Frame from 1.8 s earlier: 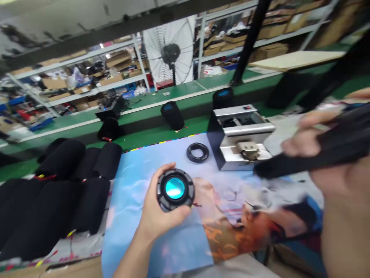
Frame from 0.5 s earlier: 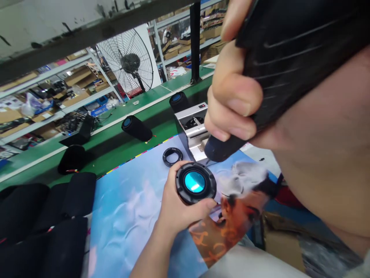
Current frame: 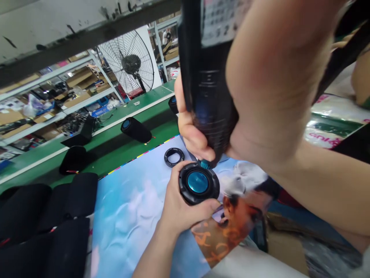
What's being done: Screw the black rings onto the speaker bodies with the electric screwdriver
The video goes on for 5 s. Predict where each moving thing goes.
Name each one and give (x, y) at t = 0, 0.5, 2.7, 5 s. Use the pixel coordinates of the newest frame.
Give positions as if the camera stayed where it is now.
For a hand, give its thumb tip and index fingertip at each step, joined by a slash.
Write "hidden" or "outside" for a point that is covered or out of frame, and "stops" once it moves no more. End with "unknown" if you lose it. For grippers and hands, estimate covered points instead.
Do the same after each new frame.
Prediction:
black electric screwdriver: hidden (282, 62) (249, 90) hidden
left hand: (222, 202)/(194, 164) (227, 213)/(192, 164) (223, 203)/(189, 161) unknown

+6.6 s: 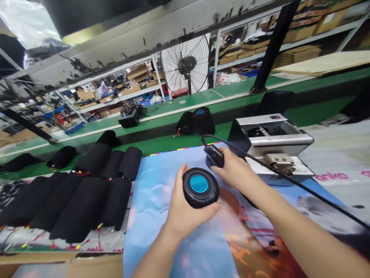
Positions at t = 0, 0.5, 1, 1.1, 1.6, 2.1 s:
black electric screwdriver: (231, 174) (267, 195) (259, 180) (258, 178) (239, 181) (234, 188)
black cylindrical speaker body: (200, 188) (203, 193) (202, 190) (202, 190) (205, 193) (206, 195)
black plastic ring: (223, 170) (227, 183) (208, 188) (208, 188) (208, 191) (206, 194)
left hand: (218, 205)/(185, 165) (224, 222)/(199, 171) (216, 218)/(198, 171) (213, 217)/(198, 171) (211, 219)/(205, 173) (227, 239)/(200, 163)
right hand: (214, 165)/(217, 152) (234, 196)/(226, 171) unknown

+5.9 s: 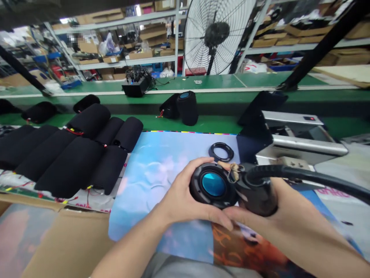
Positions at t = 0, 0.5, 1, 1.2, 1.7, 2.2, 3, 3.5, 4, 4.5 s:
black electric screwdriver: hidden hidden hidden hidden hidden hidden (341, 204) (288, 221) (289, 222) (286, 220)
black cylindrical speaker body: (213, 186) (223, 195) (255, 191) (256, 191) (252, 191) (246, 192) (249, 193) (242, 195) stops
black plastic ring: (213, 185) (224, 194) (255, 191) (256, 190) (252, 190) (246, 191) (250, 191) (243, 194) stops
left hand: (237, 237)/(213, 161) (249, 247)/(223, 170) (272, 230)/(257, 169) (268, 233)/(257, 169) (263, 221)/(258, 167) (263, 226)/(246, 167) (276, 235)/(250, 166) (282, 247)/(251, 168) (256, 244)/(258, 173) (271, 248)/(254, 172)

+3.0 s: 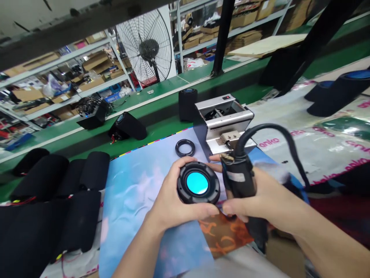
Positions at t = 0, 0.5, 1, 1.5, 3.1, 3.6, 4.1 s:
black electric screwdriver: (248, 165) (237, 192) (236, 193) (236, 191) hidden hidden hidden
black cylindrical speaker body: (198, 185) (198, 188) (198, 190) (199, 189) (211, 180) stops
black plastic ring: (198, 184) (198, 187) (198, 189) (199, 188) (212, 179) stops
left hand: (221, 215)/(194, 160) (226, 223)/(193, 163) (210, 232)/(199, 165) (218, 230)/(197, 165) (234, 205)/(204, 160) (235, 204)/(205, 162) (233, 204)/(200, 159)

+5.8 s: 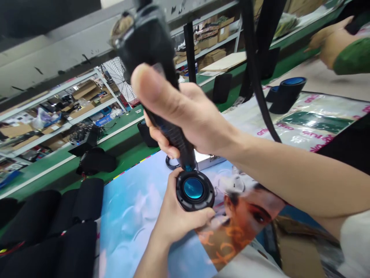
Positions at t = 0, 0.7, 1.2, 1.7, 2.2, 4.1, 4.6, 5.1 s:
black electric screwdriver: (162, 89) (219, 113) (190, 89) (132, 108) hidden hidden hidden hidden
black cylindrical speaker body: (194, 190) (194, 189) (194, 191) (195, 192) (196, 191) (99, 165) stops
black cylindrical speaker body: (101, 161) (101, 161) (101, 161) (101, 161) (101, 161) (71, 171) (91, 174) (123, 221)
left hand: (217, 211)/(185, 172) (215, 210)/(185, 171) (216, 208)/(191, 173) (216, 207)/(203, 174) (213, 207)/(188, 173) (59, 156)/(48, 157) (106, 164)/(67, 156) (170, 215)/(139, 191)
right hand: (135, 84)/(144, 123) (210, 88)/(213, 116) (177, 37)/(140, 91) (112, 113)/(121, 161) unknown

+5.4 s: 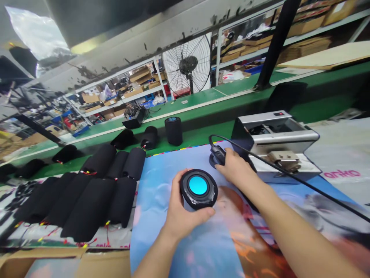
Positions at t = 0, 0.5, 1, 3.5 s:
black electric screwdriver: (234, 176) (258, 188) (288, 212) (218, 182)
black cylindrical speaker body: (198, 189) (197, 193) (226, 186) (199, 193)
black plastic ring: (220, 164) (221, 167) (242, 200) (203, 193)
left hand: (214, 210)/(186, 171) (206, 213)/(193, 172) (220, 216)/(189, 171) (223, 230)/(195, 173)
right hand: (217, 163)/(221, 155) (224, 177)/(228, 164) (269, 215)/(264, 193) (220, 199)/(196, 179)

